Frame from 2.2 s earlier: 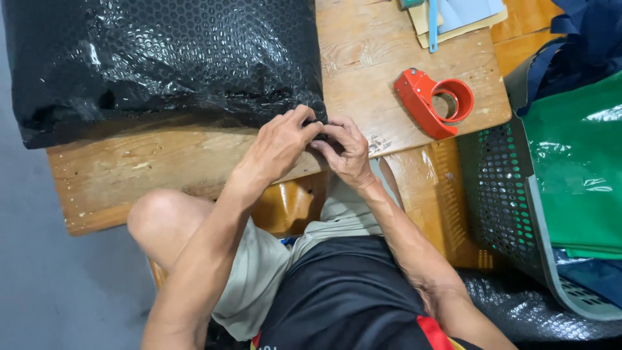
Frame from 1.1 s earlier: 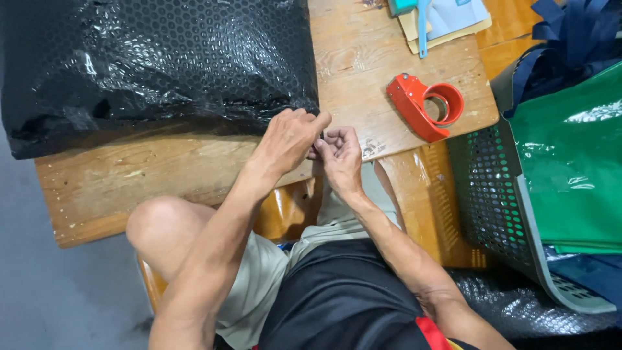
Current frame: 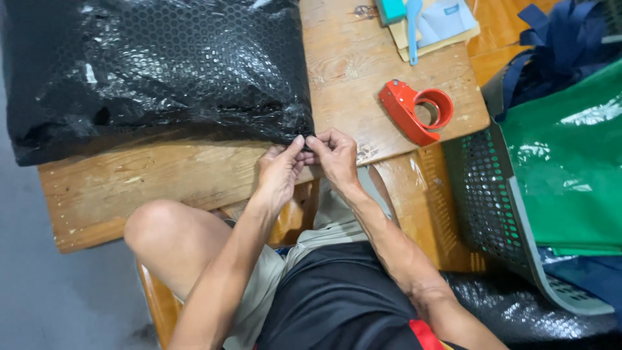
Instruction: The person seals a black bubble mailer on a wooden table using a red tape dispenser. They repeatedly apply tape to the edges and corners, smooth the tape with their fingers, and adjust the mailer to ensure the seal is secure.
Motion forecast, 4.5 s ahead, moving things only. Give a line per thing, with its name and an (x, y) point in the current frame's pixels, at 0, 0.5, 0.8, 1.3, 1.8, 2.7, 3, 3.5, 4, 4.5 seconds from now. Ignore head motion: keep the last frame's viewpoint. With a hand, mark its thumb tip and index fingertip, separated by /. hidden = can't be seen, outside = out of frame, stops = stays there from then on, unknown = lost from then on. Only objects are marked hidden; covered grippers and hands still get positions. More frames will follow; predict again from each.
black bubble mailer: (157, 56) (153, 65) (147, 67) (144, 67) (143, 70) (177, 73) stops
red tape dispenser: (415, 111) (411, 107) (414, 107) (414, 112) (412, 108) (362, 200) (361, 204) (354, 210) (358, 212) (352, 216)
left hand: (302, 135)/(295, 145) (298, 133)/(296, 145) (302, 137)/(297, 148) (305, 137)/(300, 145) (312, 137)/(305, 141) (298, 156)/(338, 156) (346, 175)/(337, 164) stops
right hand: (308, 138)/(310, 141) (396, 120)/(421, 100) (393, 127)/(418, 101) (312, 139)/(316, 138) (398, 122)/(421, 105) (357, 215)/(361, 205) (353, 222)/(357, 215) (345, 231)/(355, 218) (346, 230)/(354, 222) (345, 240)/(355, 224)

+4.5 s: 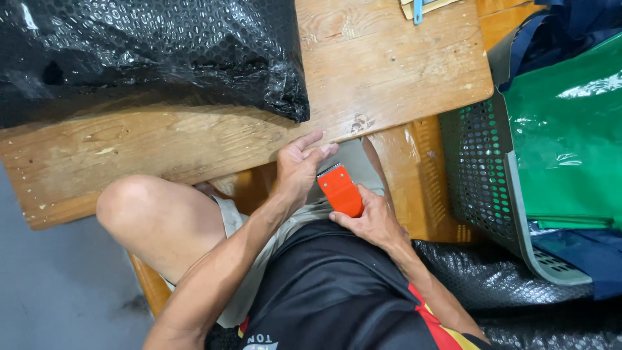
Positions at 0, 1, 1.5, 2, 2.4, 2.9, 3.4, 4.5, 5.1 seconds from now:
red tape dispenser: (341, 192) (345, 193) (343, 191) (350, 187) (354, 187) (401, 86) (413, 74) stops
piece of clear tape: hidden hidden hidden hidden hidden hidden hidden (350, 136) (359, 154)
left hand: (331, 148)/(323, 132) (332, 151)/(324, 130) (332, 148)/(323, 127) (354, 165)/(355, 145) (359, 187)/(366, 153) (301, 164)/(308, 92) (246, 131)/(304, 93) (345, 225)/(322, 118) (340, 201)/(308, 103)
right hand: (333, 217)/(343, 201) (332, 208)/(341, 200) (333, 213)/(342, 199) (336, 202)/(343, 196) (334, 203)/(345, 195) (382, 107)/(413, 96) (391, 91)/(408, 69) (345, 143)/(353, 134) (357, 167)/(367, 160)

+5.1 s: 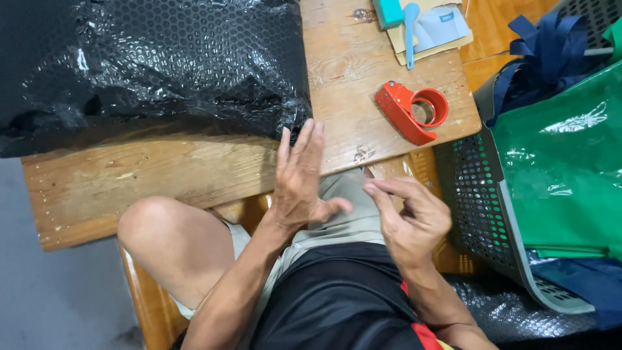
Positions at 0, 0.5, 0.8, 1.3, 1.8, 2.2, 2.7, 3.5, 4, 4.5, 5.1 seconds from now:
black bubble mailer: (154, 47) (151, 53) (149, 53) (146, 50) (148, 53) (146, 52) (149, 52) (145, 53) stops
piece of clear tape: (367, 175) (338, 154) (320, 141) (309, 130) (313, 137) (310, 135) (306, 132) stops
left hand: (351, 218)/(322, 131) (299, 145)/(299, 149) (298, 138)/(298, 144) (302, 138)/(298, 144) (308, 139)/(301, 145) (309, 136)/(303, 144) (307, 145)/(303, 150) (309, 136)/(302, 143) stops
right hand: (366, 187)/(375, 180) (355, 150)/(368, 134) (336, 149)/(346, 135) (317, 140)/(353, 111) (327, 148)/(357, 122) (331, 144)/(359, 125) (307, 141)/(344, 111) (319, 140)/(347, 122) (308, 134)/(338, 123) (307, 137)/(336, 124) (306, 135)/(332, 122)

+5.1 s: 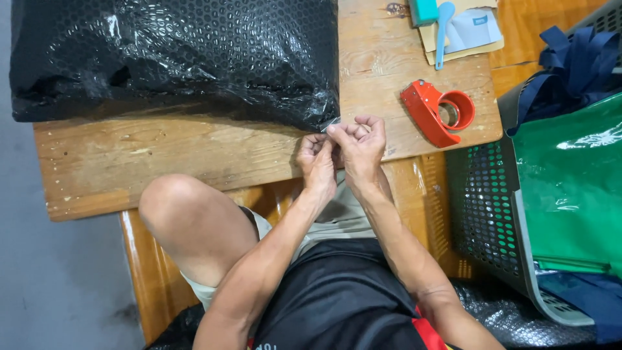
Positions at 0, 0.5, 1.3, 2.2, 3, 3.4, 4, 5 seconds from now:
black bubble mailer: (177, 31) (176, 29) (176, 27) (178, 22) (179, 21) (183, 22) (183, 23) (184, 18)
left hand: (332, 131)/(327, 136) (336, 134)/(330, 134) (330, 122)/(325, 137) (326, 125)/(319, 137) (327, 121)/(323, 134) (330, 122)/(324, 135) (314, 112)/(323, 137) (319, 115)/(309, 127)
right hand: (331, 127)/(357, 117) (329, 125)/(356, 115) (335, 124)/(361, 114) (339, 116)/(341, 117) (341, 112)/(342, 111) (341, 128)/(341, 122) (334, 122)/(340, 118) (325, 119)/(331, 129)

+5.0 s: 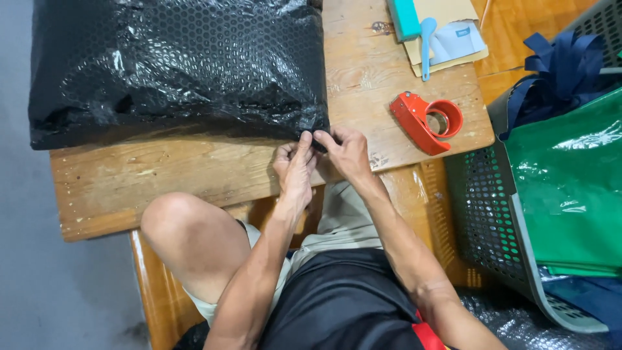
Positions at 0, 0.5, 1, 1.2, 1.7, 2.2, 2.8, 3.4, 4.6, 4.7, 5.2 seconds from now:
black bubble mailer: (181, 51) (178, 41) (178, 40) (194, 63) (184, 61) (200, 85) (183, 82) (197, 90) (173, 71) (172, 74) (164, 71)
bag with navy blue strap: hidden hidden hidden outside outside (273, 178) (239, 193) (237, 194) (207, 194) stops
left hand: (309, 131)/(302, 142) (308, 131)/(304, 145) (296, 132)/(294, 145) (230, 168)/(222, 191) (241, 185)/(214, 168) (133, 171)/(95, 157) (114, 160)/(51, 139) (209, 139)/(207, 138) (144, 120)/(158, 108) (154, 118)/(165, 112) (141, 114)/(162, 115)
right hand: (317, 134)/(323, 143) (317, 127)/(323, 138) (307, 145)/(317, 158) (260, 225)/(264, 226) (299, 56)/(310, 62) (235, 288)/(207, 257) (301, 94)/(315, 43) (268, 177)/(275, 179) (243, 105)/(233, 96) (246, 101)/(236, 92) (257, 99)/(247, 91)

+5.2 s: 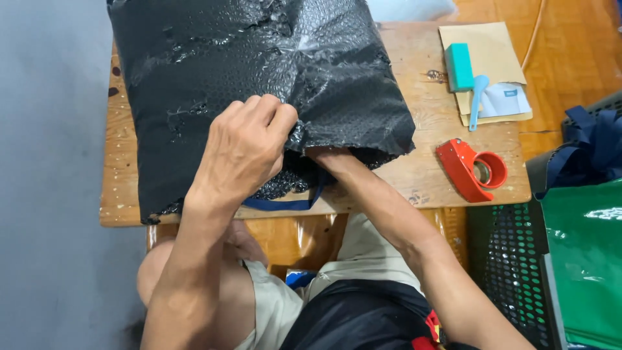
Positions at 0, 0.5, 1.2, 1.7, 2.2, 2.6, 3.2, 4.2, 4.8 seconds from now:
black bubble mailer: (260, 83) (264, 83) (272, 87) (273, 90) (276, 89) (275, 89) (273, 88) stops
bag with navy blue strap: (287, 203) (287, 203) (287, 203) (287, 203) (301, 182) (291, 154) (282, 153) hidden hidden
left hand: (256, 122)/(279, 126) (286, 116)/(292, 139) (290, 149)/(298, 149) (287, 118)/(283, 124) (254, 113)/(280, 104) (250, 109)/(277, 94) (245, 111)/(275, 93) (257, 94)/(275, 94) (255, 96)/(276, 94)
right hand: (322, 119)/(313, 111) (317, 144)/(306, 138) (305, 170)/(309, 174) (306, 201)/(309, 160) (311, 171)/(315, 172) (308, 151)/(309, 151) (301, 161)/(293, 143) (286, 151)/(282, 160) (264, 147)/(272, 148)

